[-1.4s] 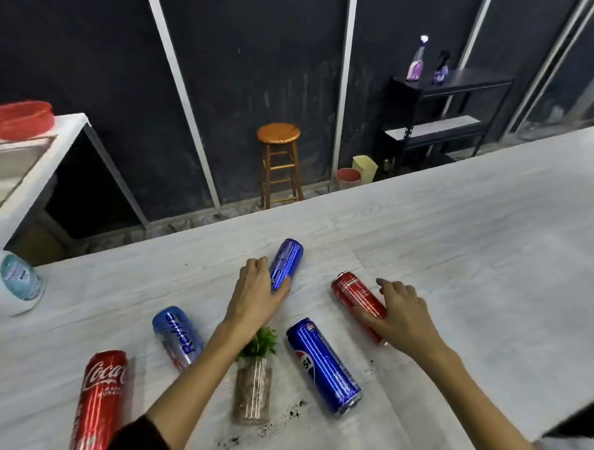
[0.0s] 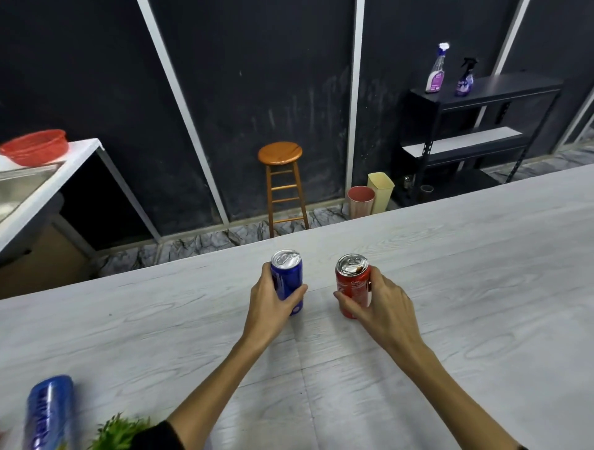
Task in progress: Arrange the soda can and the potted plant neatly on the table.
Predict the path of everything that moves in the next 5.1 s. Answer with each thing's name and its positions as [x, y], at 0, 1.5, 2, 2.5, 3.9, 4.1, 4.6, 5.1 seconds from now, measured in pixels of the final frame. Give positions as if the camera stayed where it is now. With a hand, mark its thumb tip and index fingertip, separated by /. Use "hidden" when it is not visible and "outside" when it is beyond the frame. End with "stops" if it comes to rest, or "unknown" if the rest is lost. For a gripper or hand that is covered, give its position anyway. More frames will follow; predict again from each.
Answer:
light blue Revive can: [49, 415] [49, 415] [58, 425] [93, 372] [192, 288] stops
blue Pepsi can: outside outside outside [208, 418] [246, 287] stops
small potted plant: [119, 434] [119, 434] [119, 434] [119, 434] [119, 434] [119, 434] [119, 434] outside
left hand: [307, 287]/[285, 266] [118, 379]/[95, 358] [71, 420]/[28, 415] [106, 370]/[79, 372] [200, 306]/[185, 284] [176, 325]/[161, 299] [10, 418]/outside outside
right hand: [336, 294]/[362, 273] [178, 445]/[222, 390] outside [177, 415]/[211, 407] [229, 303]/[251, 283] [222, 329]/[250, 304] outside outside

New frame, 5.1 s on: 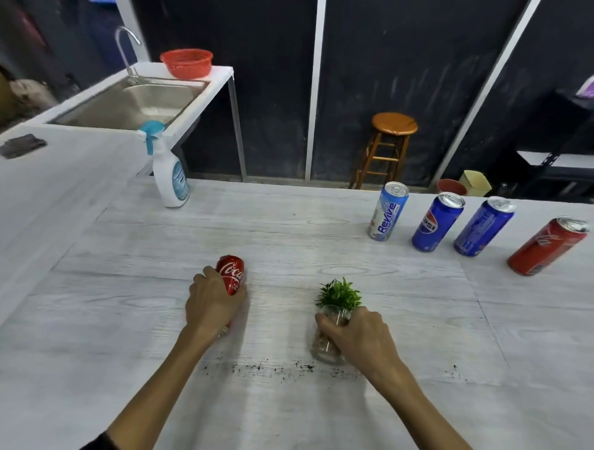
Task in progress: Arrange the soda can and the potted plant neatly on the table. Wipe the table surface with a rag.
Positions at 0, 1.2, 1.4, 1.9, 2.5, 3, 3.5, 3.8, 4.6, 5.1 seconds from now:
red Coca-Cola can: [227, 286] [496, 276] [549, 279] outside outside outside hidden hidden hidden hidden
small potted plant: [334, 320] [581, 303] outside outside outside outside hidden hidden hidden hidden
left hand: [249, 279]/[216, 279] [535, 286]/[501, 247] [590, 291]/[556, 250] outside outside/[563, 272] [473, 352]/[448, 320] outside outside outside outside
right hand: [320, 312]/[345, 340] [572, 311]/outside outside outside outside [516, 354]/[532, 325] outside outside outside outside

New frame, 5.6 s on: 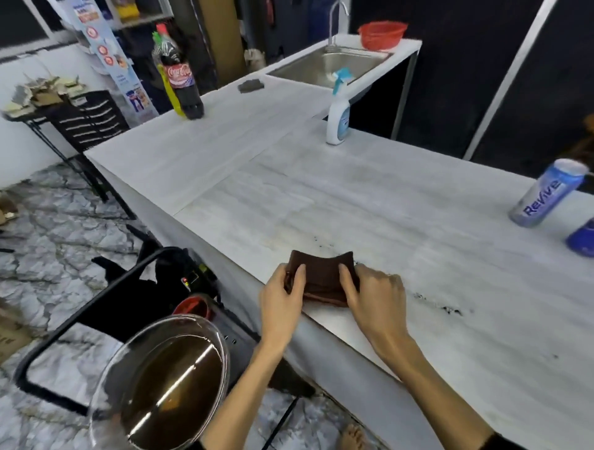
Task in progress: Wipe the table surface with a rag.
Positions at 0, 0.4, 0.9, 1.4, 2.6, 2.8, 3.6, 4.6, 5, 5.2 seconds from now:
dark brown rag: [321, 277] [331, 248] [320, 240] [299, 236] [317, 251] [322, 221] [292, 232] [316, 213] [293, 239] [303, 212]
left hand: [302, 267]/[303, 279] [311, 239]/[303, 246] [280, 240]/[275, 228] [269, 244]/[266, 227] [268, 247]/[265, 228] [267, 245]/[265, 228] [266, 244]/[266, 228] [250, 233]/[249, 216] stops
right hand: [346, 269]/[360, 292] [343, 248]/[361, 254] [287, 274]/[317, 243] [278, 269]/[305, 239] [303, 289]/[324, 252] [300, 248]/[329, 222] [283, 268]/[295, 234] [302, 240]/[322, 214] [290, 280]/[298, 244] [293, 238]/[310, 214]

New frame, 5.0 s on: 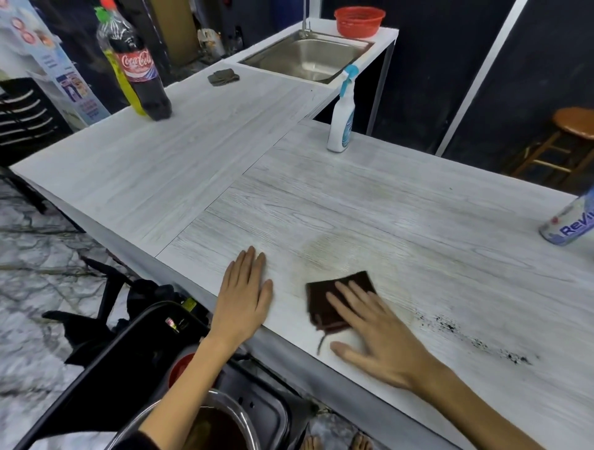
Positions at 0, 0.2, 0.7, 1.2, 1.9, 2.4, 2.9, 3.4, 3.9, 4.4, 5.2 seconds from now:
dark brown rag: [341, 300] [343, 257] [366, 287] [436, 318] [417, 299] [433, 285] [450, 309] [516, 347] [557, 354] [568, 350] [470, 271]
left hand: [267, 279]/[260, 252] [266, 279]/[259, 254] [265, 278]/[257, 253] [332, 309]/[322, 281] [349, 309]/[341, 279] [347, 311]/[342, 280] [346, 310]/[339, 280] [411, 338]/[407, 306] [425, 343]/[415, 311] [424, 345]/[413, 310] [373, 317]/[364, 287]
right hand: [331, 342]/[331, 292] [322, 281]/[334, 246] [351, 312]/[357, 274] [417, 344]/[423, 302] [389, 330]/[404, 287] [404, 308]/[421, 271] [421, 331]/[434, 292] [490, 372]/[497, 326] [532, 376]/[533, 330] [556, 376]/[540, 328] [440, 286]/[456, 258]

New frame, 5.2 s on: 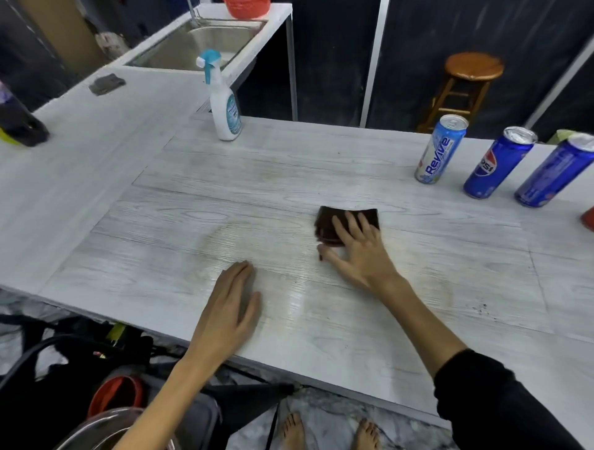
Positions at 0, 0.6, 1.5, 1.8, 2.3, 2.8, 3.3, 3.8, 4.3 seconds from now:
dark brown rag: [347, 226] [329, 235] [300, 284] [249, 252] [245, 238] [242, 229] [241, 239] [233, 266] [212, 286]
left hand: [258, 293]/[251, 267] [235, 294]/[233, 267] [187, 290]/[182, 265] [178, 286]/[172, 262] [173, 286]/[168, 261] [151, 287]/[148, 264] stops
right hand: [322, 247]/[337, 217] [302, 257]/[321, 224] [285, 318]/[293, 274] [228, 283]/[240, 245] [224, 265]/[235, 232] [222, 251]/[234, 221] [220, 264]/[236, 234] [221, 294]/[226, 264] [203, 322]/[204, 285]

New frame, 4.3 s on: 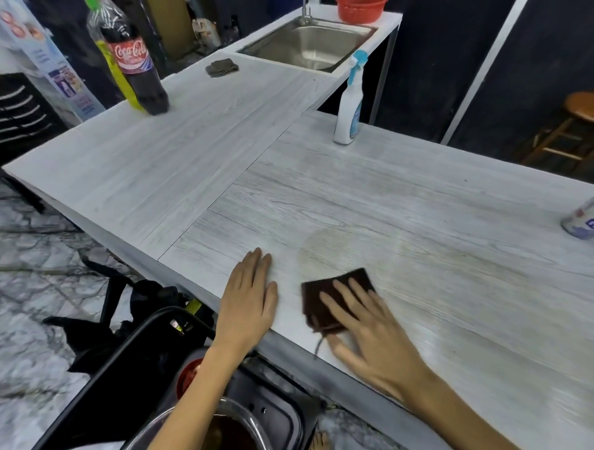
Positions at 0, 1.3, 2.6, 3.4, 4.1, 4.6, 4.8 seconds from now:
dark brown rag: [338, 299] [380, 338] outside outside outside outside outside
left hand: [271, 281]/[266, 256] [303, 291]/[290, 264] [542, 391]/[515, 342] [546, 397]/[522, 343] [548, 400]/[515, 341] [552, 402]/[519, 344] [544, 400]/[518, 345]
right hand: [328, 336]/[326, 294] [364, 380]/[367, 326] outside outside outside outside outside

